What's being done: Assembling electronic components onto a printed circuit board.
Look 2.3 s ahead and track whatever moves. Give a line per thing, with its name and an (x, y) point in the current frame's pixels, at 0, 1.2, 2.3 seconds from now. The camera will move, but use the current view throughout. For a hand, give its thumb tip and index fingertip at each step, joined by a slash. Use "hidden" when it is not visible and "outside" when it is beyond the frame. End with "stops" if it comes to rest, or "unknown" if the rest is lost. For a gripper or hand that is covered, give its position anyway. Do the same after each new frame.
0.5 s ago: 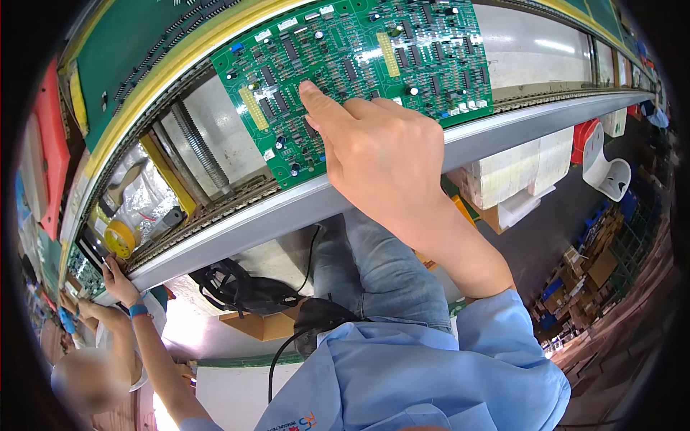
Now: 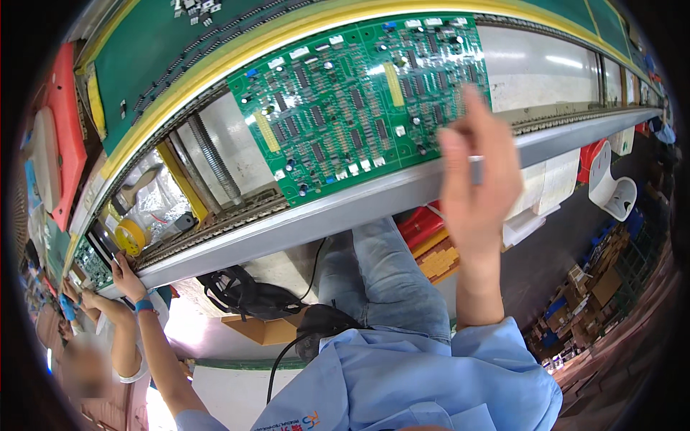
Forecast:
green printed circuit board: (364, 105) (241, 154) (210, 163)
right hand: (443, 132)/(463, 88) (339, 213)/(372, 140) outside

